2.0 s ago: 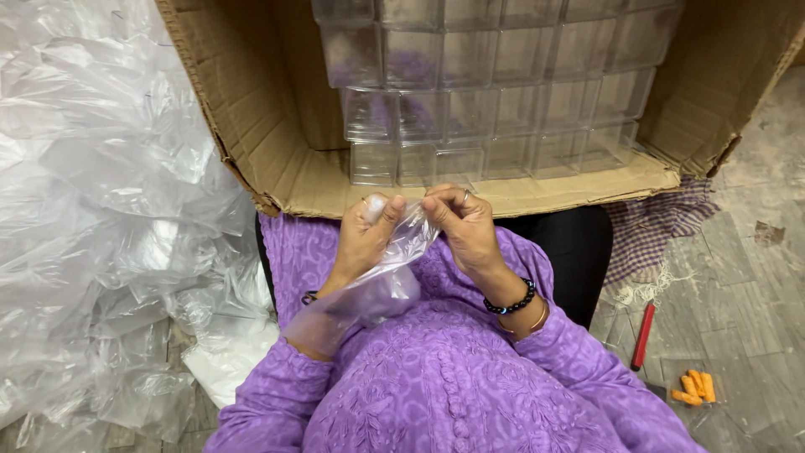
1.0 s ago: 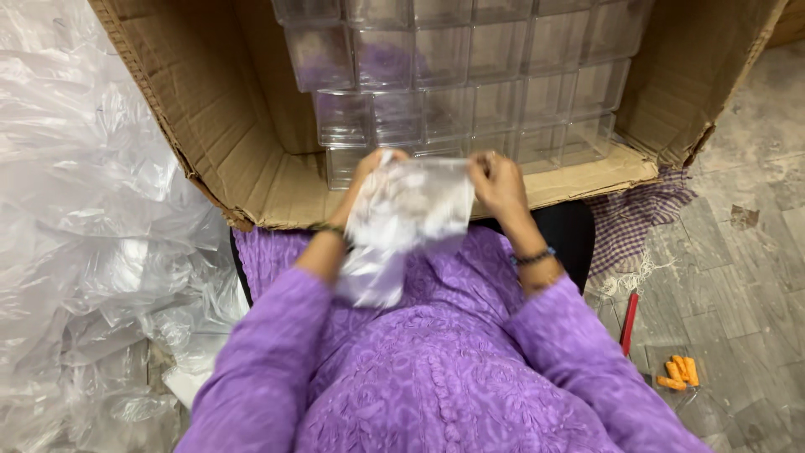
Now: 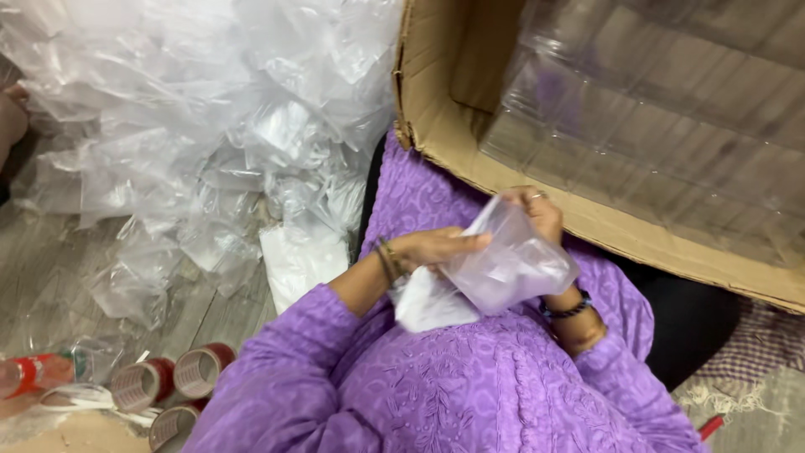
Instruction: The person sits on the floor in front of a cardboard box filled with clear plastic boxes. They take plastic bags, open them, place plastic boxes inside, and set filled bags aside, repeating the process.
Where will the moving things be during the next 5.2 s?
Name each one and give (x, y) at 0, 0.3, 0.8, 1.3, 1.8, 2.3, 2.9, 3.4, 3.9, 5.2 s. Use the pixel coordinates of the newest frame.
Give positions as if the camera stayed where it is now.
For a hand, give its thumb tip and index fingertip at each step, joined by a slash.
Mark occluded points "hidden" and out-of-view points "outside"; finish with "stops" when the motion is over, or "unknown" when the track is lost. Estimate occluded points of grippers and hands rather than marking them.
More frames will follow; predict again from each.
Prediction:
bunch of thin plastic bags: (425, 302) (302, 269) (334, 197) outside outside (448, 108) (388, 157) (468, 202) (462, 239) (423, 195)
clear plastic bag: (509, 258) (327, 176) hidden hidden hidden hidden hidden hidden hidden hidden
clear plastic bag: hidden hidden hidden hidden hidden hidden hidden hidden (470, 236) (479, 160)
clear plastic box: (518, 267) (329, 172) hidden hidden hidden hidden hidden hidden hidden hidden
clear plastic box: hidden hidden hidden outside outside (503, 12) (478, 148) (495, 146) stops
clear plastic box: hidden hidden hidden outside outside (565, 43) (525, 171) (544, 166) stops
clear plastic box: hidden hidden hidden outside outside (670, 75) (584, 191) (592, 188) stops
clear plastic box: hidden hidden hidden outside outside (786, 104) (646, 209) stops
clear plastic box: hidden hidden hidden outside outside outside (709, 228) stops
clear plastic box: hidden hidden hidden outside outside outside (782, 246) (776, 258) stops
left hand: (483, 242)/(490, 261) (320, 180)/(320, 200) (371, 122)/(349, 118) outside outside (516, 24)/(480, 7) (478, 154)/(454, 118) (473, 117)/(493, 123) (482, 181)/(478, 180) (476, 96)/(471, 109)
right hand: (506, 207)/(504, 201) (471, 210)/(477, 206) (589, 180)/(594, 176) outside outside outside (713, 243)/outside (539, 199)/(548, 174) (507, 200)/(504, 193) (528, 134)/(524, 137)

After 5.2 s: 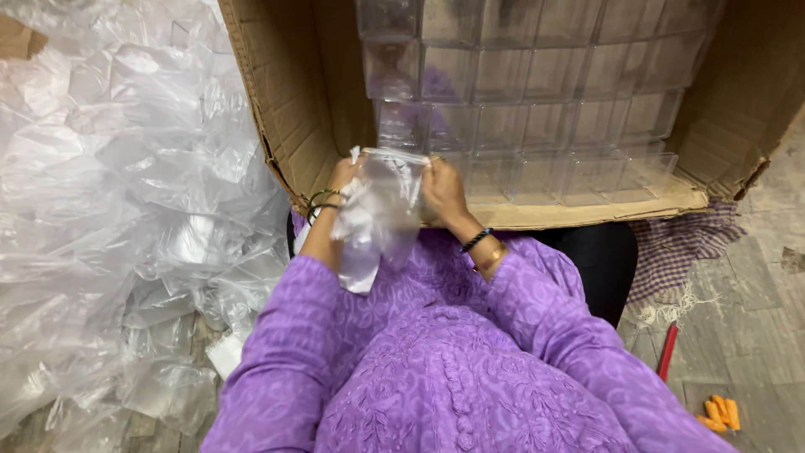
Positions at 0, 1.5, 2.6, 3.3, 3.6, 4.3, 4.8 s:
bunch of thin plastic bags: (358, 245) (213, 223) (388, 272) (408, 277) (407, 280) (410, 285) (350, 320)
clear plastic bag: (392, 195) (156, 117) hidden hidden hidden hidden hidden
clear plastic bag: hidden hidden hidden (416, 265) (418, 267) (422, 269) (404, 287)
clear plastic box: (398, 179) (157, 117) hidden hidden hidden hidden hidden
left hand: (366, 144)/(368, 156) (95, 90)/(129, 131) (386, 204)/(382, 196) (416, 218)/(412, 213) (420, 219)/(418, 215) (427, 223)/(418, 220) (390, 231)/(399, 240)
right hand: (422, 158)/(421, 162) (359, 238)/(360, 224) (403, 234)/(405, 207) (446, 206)/(441, 211) (443, 216)/(439, 214) (450, 213)/(448, 222) (482, 232)/(476, 231)

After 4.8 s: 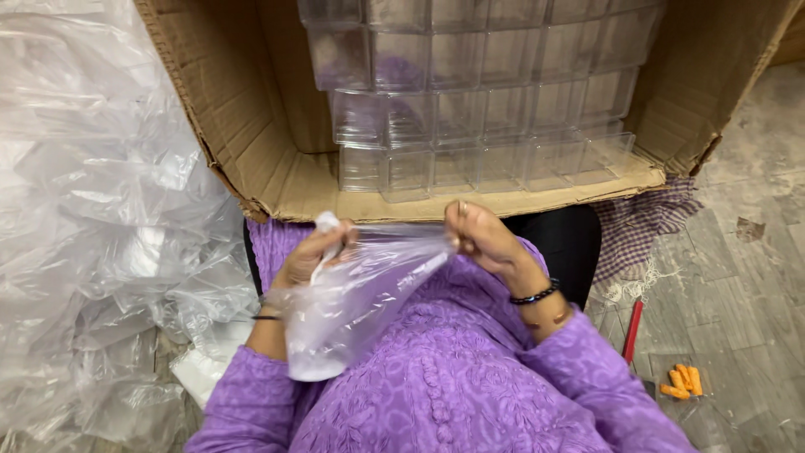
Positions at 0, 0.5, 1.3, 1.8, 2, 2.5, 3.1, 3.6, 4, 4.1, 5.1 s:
bunch of thin plastic bags: (317, 321) (378, 246) (230, 416) (45, 253) (2, 209) (321, 235) (348, 248) (362, 300) (371, 305) (372, 305) (355, 316)
clear plastic bag: (371, 283) (393, 182) (302, 337) hidden hidden hidden hidden hidden hidden hidden hidden
clear plastic box: (409, 175) (402, 175) (310, 333) hidden hidden hidden hidden hidden hidden hidden hidden
clear plastic box: (457, 171) (457, 171) (457, 171) (385, 168) (365, 169) (397, 169) (396, 163) (390, 225) (399, 230) (399, 231) (399, 262)
left hand: (353, 228)/(364, 236) (382, 144)/(370, 148) (274, 320)/(282, 319) outside outside (382, 167)/(377, 160) (376, 167)/(366, 173) (369, 241)/(362, 191) (396, 254)/(371, 182) (398, 255)/(372, 183) (369, 264)/(375, 211)
right hand: (447, 222)/(441, 221) (424, 146)/(426, 151) (291, 262)/(293, 261) (362, 175)/(366, 141) (364, 182)/(365, 156) (548, 248)/(551, 227) (512, 291)/(532, 244) (392, 266)/(408, 192) (408, 273)/(423, 199) (408, 274)/(424, 199) (419, 253)/(410, 209)

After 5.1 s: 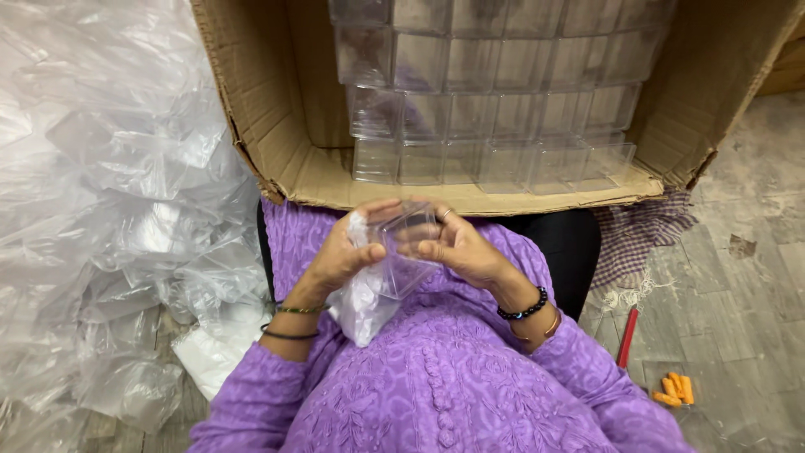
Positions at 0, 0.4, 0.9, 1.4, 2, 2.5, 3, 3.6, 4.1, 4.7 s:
bunch of thin plastic bags: (362, 296) (363, 263) (389, 238) (393, 254) (392, 260) (334, 287) (387, 232) (343, 306) (197, 260) (251, 174)
clear plastic bag: hidden hidden (399, 234) (402, 247) (403, 252) (381, 264) (414, 171) (419, 259) (161, 124) hidden
clear plastic box: (407, 245) (424, 169) (426, 166) (426, 166) (426, 166) (426, 166) (416, 171) (426, 262) (167, 129) hidden
left hand: (380, 244)/(387, 198) (369, 192)/(377, 207) (401, 184)/(398, 170) (404, 200)/(388, 204) (406, 204)/(403, 208) (369, 211)/(377, 214) (398, 154)/(394, 159) (386, 247)/(402, 245) (141, 175)/(131, 126) (240, 137)/(242, 133)
right hand: (427, 239)/(420, 199) (425, 175)/(419, 138) (417, 194)/(412, 186) (429, 194)/(425, 202) (426, 201)/(425, 203) (450, 208)/(449, 205) (447, 146)/(444, 167) (402, 196)/(394, 195) (376, 187)/(380, 181) (415, 178)/(418, 181)

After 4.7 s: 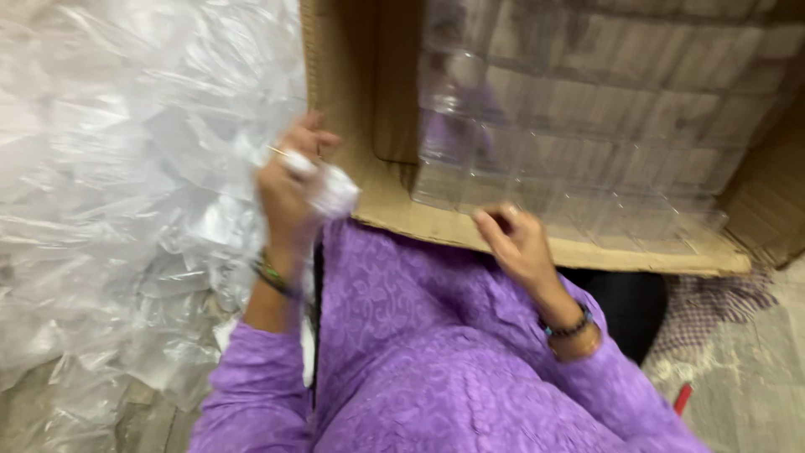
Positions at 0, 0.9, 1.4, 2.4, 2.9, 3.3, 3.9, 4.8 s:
bunch of thin plastic bags: (321, 195) (407, 273) (424, 297) (501, 266) (456, 297) (398, 351) (388, 301) (376, 237)
clear plastic bag: hidden (435, 309) (481, 291) (554, 225) (513, 241) (469, 303) hidden hidden
clear plastic box: (581, 211) (581, 211) (581, 211) (564, 219) (530, 248) (474, 316) hidden hidden
clear plastic box: (633, 221) (633, 221) (633, 221) (633, 221) (633, 221) (633, 221) (616, 223) (483, 204)
clear plastic box: (692, 230) (692, 230) (692, 230) (692, 230) (692, 230) (692, 230) (676, 230) (532, 211)
left hand: (317, 157)/(319, 154) (460, 223)/(452, 237) (480, 241)/(478, 253) (545, 180)/(542, 185) (501, 233)/(510, 232) (441, 311)/(462, 315) (313, 167)/(300, 157) (473, 211)/(458, 199)
right hand: (478, 216)/(479, 217) (495, 228)/(489, 228) (538, 267)/(534, 260) (601, 193)/(593, 198) (556, 255)/(547, 257) (471, 265)/(469, 265) (654, 223)/(725, 211) (522, 217)/(567, 181)

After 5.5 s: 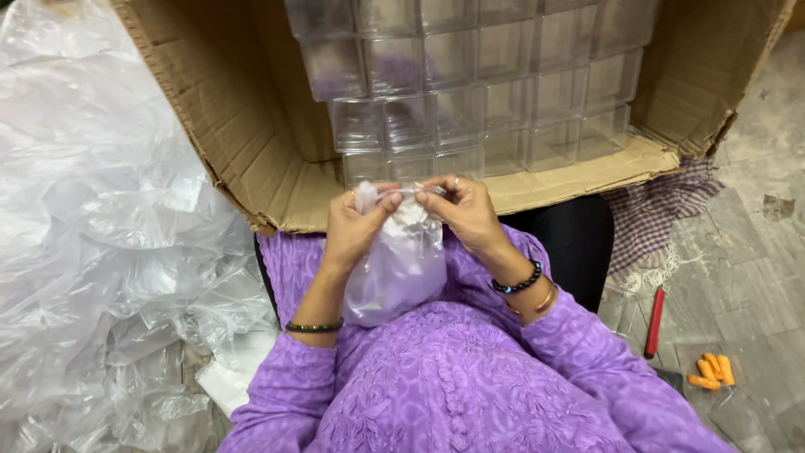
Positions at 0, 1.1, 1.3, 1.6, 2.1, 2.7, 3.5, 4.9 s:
bunch of thin plastic bags: (392, 264) (371, 315) (341, 301) (383, 237) (319, 322) (305, 369) (127, 275) (330, 243)
clear plastic bag: (402, 254) (401, 276) (392, 282) (423, 181) (339, 270) (330, 253) hidden hidden
clear plastic box: (413, 174) (413, 174) (413, 174) (410, 182) (343, 270) (324, 251) hidden hidden
left hand: (400, 198)/(399, 186) (387, 220)/(400, 226) (373, 225)/(379, 223) (383, 147)/(371, 143) (282, 237)/(290, 237) (286, 299)/(312, 277) (47, 225)/(60, 215) (266, 169)/(284, 157)
right hand: (421, 197)/(420, 189) (442, 210)/(440, 215) (447, 217)/(443, 206) (428, 162)/(430, 136) (364, 232)/(360, 222) (296, 266)/(296, 262) (336, 224)/(337, 214) (392, 311)/(391, 302)

